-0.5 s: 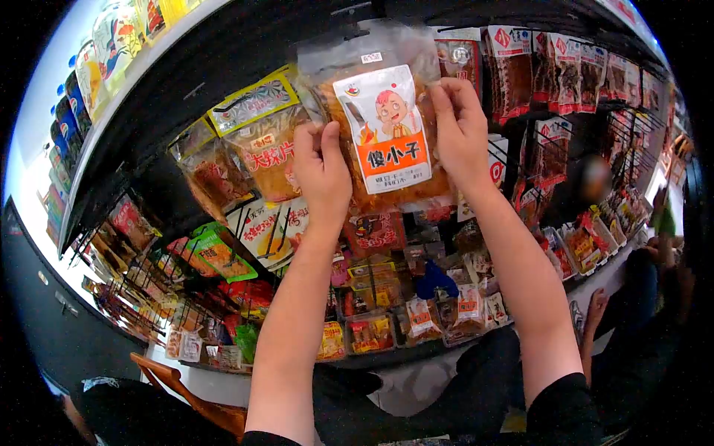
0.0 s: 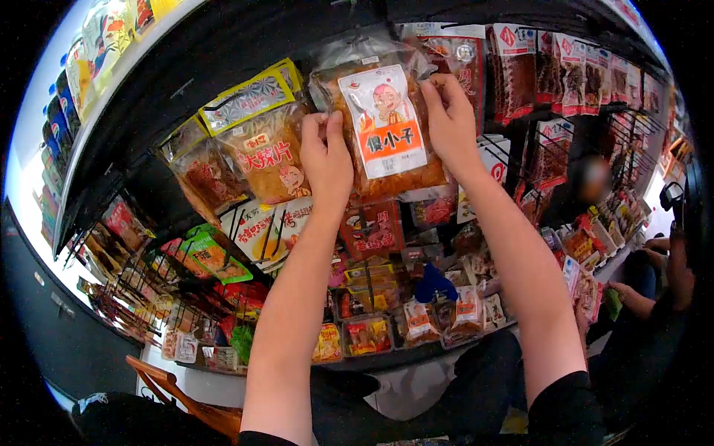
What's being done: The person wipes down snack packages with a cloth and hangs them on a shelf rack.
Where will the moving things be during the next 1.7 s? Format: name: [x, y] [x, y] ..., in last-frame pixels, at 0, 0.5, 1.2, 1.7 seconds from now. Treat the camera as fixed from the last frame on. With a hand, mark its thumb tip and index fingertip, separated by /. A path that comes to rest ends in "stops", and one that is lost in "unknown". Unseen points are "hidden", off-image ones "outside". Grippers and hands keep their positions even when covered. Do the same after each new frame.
clear snack bag with white and orange cartoon label: [377, 117] [367, 100] [367, 102] hidden
left hand: [335, 115]/[335, 123] [334, 106]/[332, 111] [337, 130]/[337, 128] [309, 199]/[308, 183]
right hand: [426, 85]/[428, 86] [402, 79]/[409, 79] [404, 101]/[411, 103] [456, 181]/[453, 172]

